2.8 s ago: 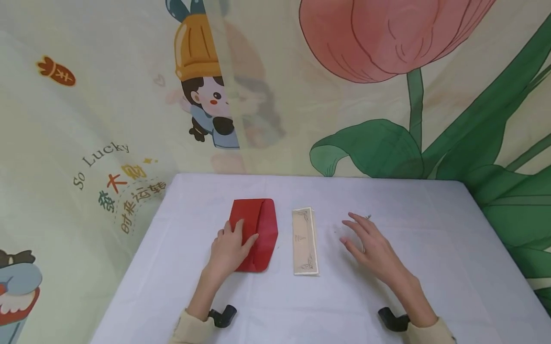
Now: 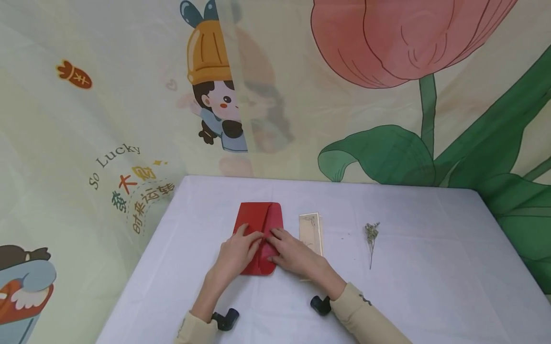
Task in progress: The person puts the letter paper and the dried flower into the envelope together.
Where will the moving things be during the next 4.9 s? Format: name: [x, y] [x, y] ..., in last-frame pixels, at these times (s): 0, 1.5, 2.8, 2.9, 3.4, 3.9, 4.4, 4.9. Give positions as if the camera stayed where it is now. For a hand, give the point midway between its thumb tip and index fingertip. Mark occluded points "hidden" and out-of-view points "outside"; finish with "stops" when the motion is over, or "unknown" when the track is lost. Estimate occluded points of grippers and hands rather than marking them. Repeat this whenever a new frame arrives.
left hand: [259, 241] [256, 259] stops
right hand: [265, 249] [268, 245] [312, 238] [314, 240] [310, 246] [309, 249] [305, 243] [305, 236]

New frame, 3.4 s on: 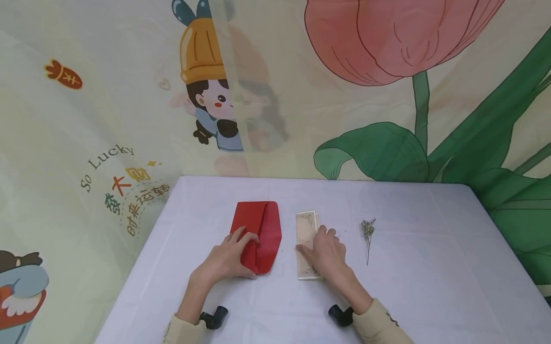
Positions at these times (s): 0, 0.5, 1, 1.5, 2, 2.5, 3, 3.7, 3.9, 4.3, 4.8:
folded cream letter paper: [308, 245] [309, 246] [306, 244] [305, 244] [308, 246] [312, 249] [305, 243] [290, 236] [285, 237] [280, 236] [271, 235]
right hand: [307, 244] [306, 247] [302, 241] [302, 235] [304, 236] [307, 236] [304, 231] [293, 225] [289, 226] [286, 226] [281, 228]

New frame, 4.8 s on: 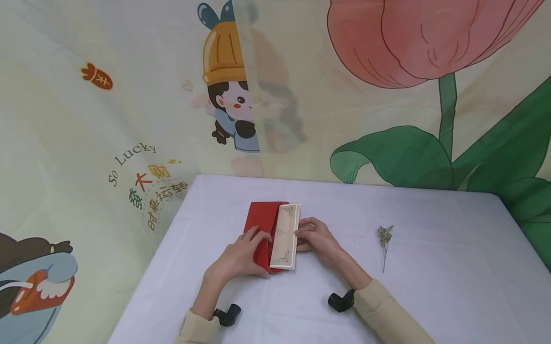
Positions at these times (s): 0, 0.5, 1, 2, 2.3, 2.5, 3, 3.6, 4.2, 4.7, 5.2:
folded cream letter paper: [285, 236] [281, 237] [279, 238] [275, 237] [273, 236] [273, 235] [274, 223] hidden hidden hidden hidden
right hand: [295, 230] [288, 230] [285, 231] [277, 231] [275, 230] [274, 230] [271, 228] [269, 231] [284, 234] [310, 243] [348, 245]

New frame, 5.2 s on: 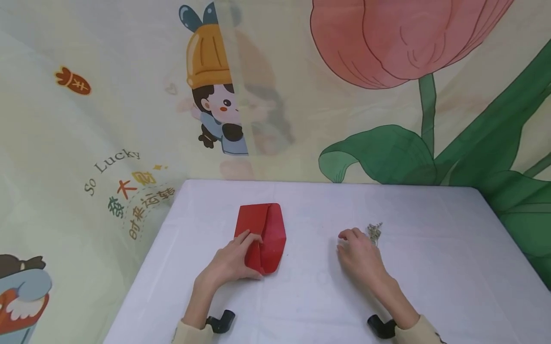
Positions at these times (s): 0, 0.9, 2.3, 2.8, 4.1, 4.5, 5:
dried flower sprig: [375, 234] [376, 234] [370, 233] [367, 232] [350, 235] stops
right hand: [338, 244] [377, 240] [373, 235] [369, 236] [356, 237] stops

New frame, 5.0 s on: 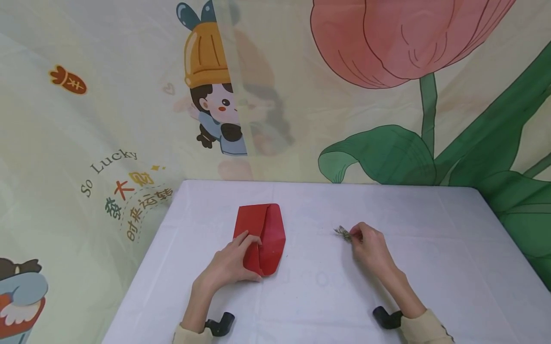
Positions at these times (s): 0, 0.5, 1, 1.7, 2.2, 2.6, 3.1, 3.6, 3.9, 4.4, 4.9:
dried flower sprig: [348, 235] [338, 234] [328, 231] [300, 229] [287, 228] [278, 228] [269, 228] [266, 227] [264, 229] [264, 229] hidden
right hand: [352, 238] [342, 238] [331, 236] [302, 234] [287, 230] [278, 229] [269, 229] [262, 229] [261, 232] [258, 236] [257, 239]

